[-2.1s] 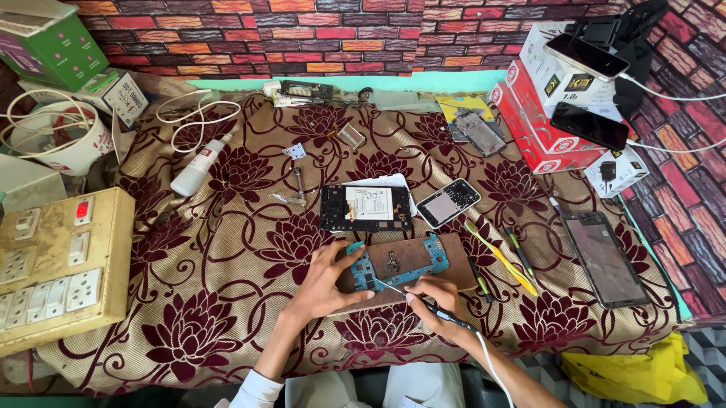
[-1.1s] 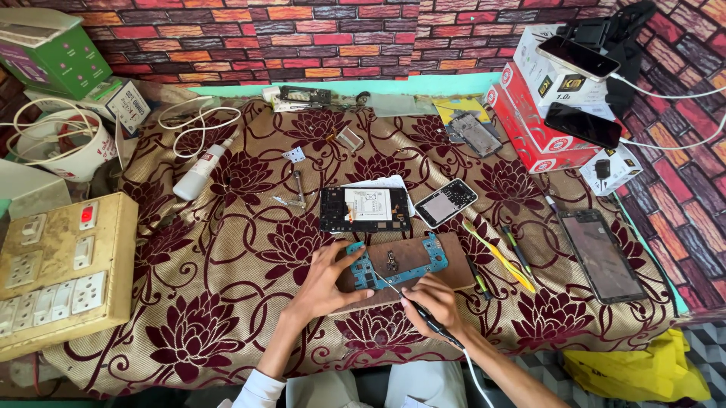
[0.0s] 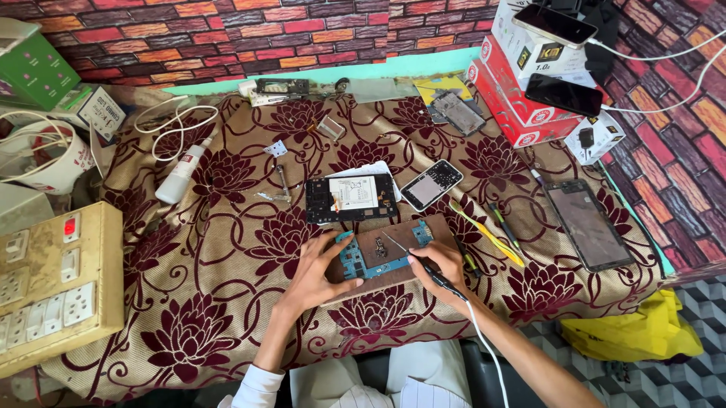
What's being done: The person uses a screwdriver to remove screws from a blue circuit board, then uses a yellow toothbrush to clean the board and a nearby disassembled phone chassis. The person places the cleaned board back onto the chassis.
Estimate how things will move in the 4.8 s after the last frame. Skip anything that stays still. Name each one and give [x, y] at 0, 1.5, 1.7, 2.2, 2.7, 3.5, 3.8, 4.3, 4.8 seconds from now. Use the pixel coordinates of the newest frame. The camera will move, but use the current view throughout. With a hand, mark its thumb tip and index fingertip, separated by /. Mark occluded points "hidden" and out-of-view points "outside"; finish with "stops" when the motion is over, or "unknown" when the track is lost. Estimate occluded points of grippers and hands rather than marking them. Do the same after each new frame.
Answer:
black soldering iron with white cord: [432, 274] [421, 294] stops
right hand: [413, 258]/[414, 255] [396, 282]/[400, 282] stops

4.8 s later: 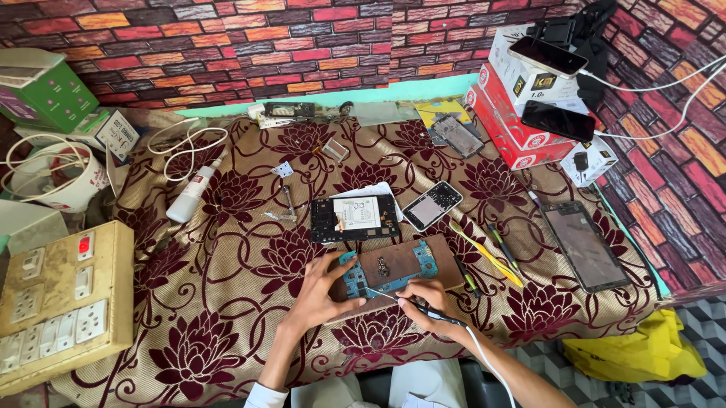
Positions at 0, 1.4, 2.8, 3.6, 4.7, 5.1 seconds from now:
black soldering iron with white cord: [424, 309] [427, 279] stops
right hand: [401, 302]/[404, 302] [401, 284]/[403, 287] stops

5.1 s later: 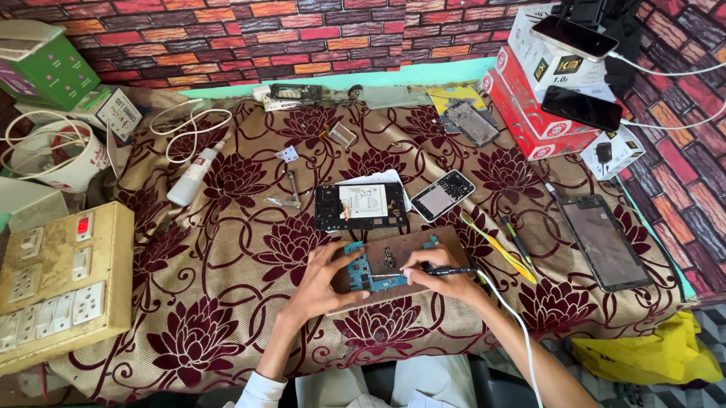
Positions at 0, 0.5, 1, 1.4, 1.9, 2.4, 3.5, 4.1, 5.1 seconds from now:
black soldering iron with white cord: [436, 271] [435, 271] [436, 270] [435, 271] [435, 270] [434, 272] [433, 272] [441, 255] [468, 268]
right hand: [408, 274]/[408, 275] [407, 274]/[407, 275] [408, 274]/[408, 275] [408, 274]/[408, 276] [408, 273]/[407, 275] [405, 274]/[403, 273] [403, 273]/[403, 274] [417, 256]/[414, 253] [457, 257]/[450, 245]

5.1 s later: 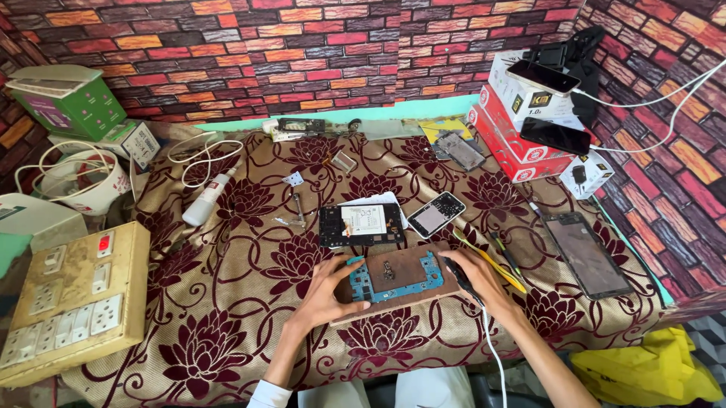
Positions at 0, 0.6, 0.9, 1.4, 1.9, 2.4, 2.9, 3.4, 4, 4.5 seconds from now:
blue circuit board: [397, 291] [396, 292] [396, 292] [397, 292] [391, 289] [390, 288] [391, 286] [388, 284] [385, 285] [370, 253]
black soldering iron with white cord: [463, 281] [460, 298] [461, 292] stops
yellow toothbrush: [491, 261] [491, 261] [491, 261] [478, 251] [388, 264] [392, 264] [392, 292] [414, 278] [415, 271] [379, 275]
left hand: [365, 312]/[361, 262] [365, 313]/[361, 263] [365, 312]/[361, 262] [365, 312]/[359, 260] [366, 310]/[352, 247] [363, 308]/[349, 245] [363, 307]/[349, 244] [359, 300]/[346, 241] [341, 244]/[351, 247] [312, 241]/[331, 224]
right hand: [453, 270]/[445, 259] [484, 297]/[445, 277] [476, 289]/[450, 268] [497, 264]/[486, 250] [411, 276]/[394, 265] [423, 282]/[398, 270] [427, 295]/[402, 289] [438, 289]/[422, 277] [434, 282]/[420, 271] [407, 287]/[386, 274]

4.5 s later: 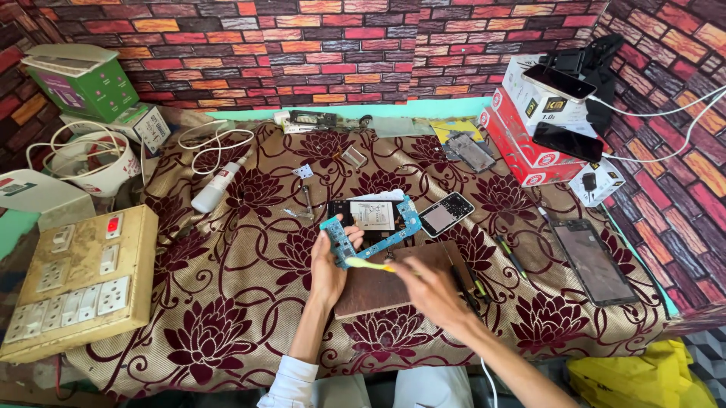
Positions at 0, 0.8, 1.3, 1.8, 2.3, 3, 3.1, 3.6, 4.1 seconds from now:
blue circuit board: [378, 245] [364, 239] [363, 239] [366, 238] [375, 248] [382, 255] [385, 255] [384, 266] [382, 263]
yellow toothbrush: [386, 267] [431, 259] [374, 302] [435, 281] [393, 334] [398, 282] [386, 278] [381, 242] [415, 262]
left hand: [320, 231]/[339, 214] [304, 234]/[322, 217] [305, 233]/[322, 216] [308, 230]/[325, 215] [324, 229]/[343, 216] [335, 229]/[357, 219] [337, 230]/[358, 219] [336, 230]/[360, 225] [333, 229]/[354, 221]
right hand: [412, 280]/[392, 267] [446, 286]/[438, 266] [405, 314]/[379, 292] [453, 327]/[437, 303] [430, 339]/[407, 321] [425, 306]/[403, 286] [416, 295]/[390, 277] [410, 264]/[385, 241] [447, 286]/[421, 260]

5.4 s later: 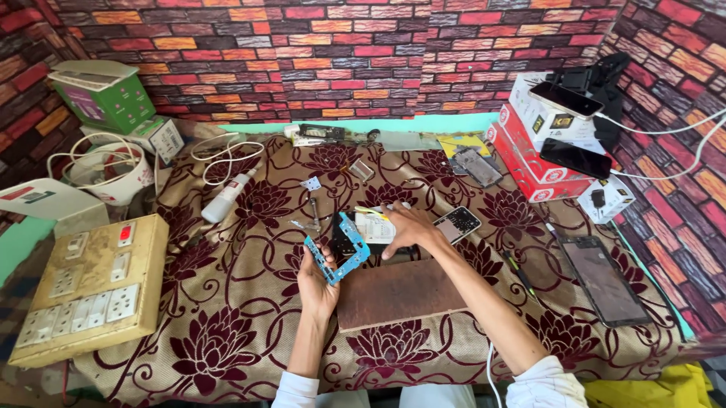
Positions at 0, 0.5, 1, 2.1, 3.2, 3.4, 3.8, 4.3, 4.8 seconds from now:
blue circuit board: [347, 266] [343, 267] [340, 272] [373, 269] [368, 268] [369, 267] [368, 267] [362, 261] [350, 244]
black soldering iron with white cord: [479, 309] [479, 309] [479, 309] [479, 309] [483, 347] [504, 329] [479, 301] [471, 313] [458, 305]
yellow toothbrush: [386, 219] [387, 204] [425, 233] [454, 308] [490, 341] [509, 315] [480, 278] [469, 278] [439, 309]
black phone chassis with white battery: [375, 231] [377, 236] [401, 269] [399, 291] stops
left hand: [303, 248]/[317, 248] [299, 249]/[313, 249] [299, 248]/[313, 250] [316, 248]/[334, 248] [322, 248]/[337, 245] [322, 247]/[338, 247] [320, 246]/[337, 246] [313, 249]/[327, 242] [353, 256]/[347, 239]
right hand: [386, 261]/[385, 204] [386, 220]/[391, 205] [414, 249]/[423, 243] [485, 333]/[457, 304] [480, 370]/[492, 367] [501, 335]/[510, 339] [475, 299]/[483, 299] [467, 294]/[472, 294] [484, 337]/[454, 299]

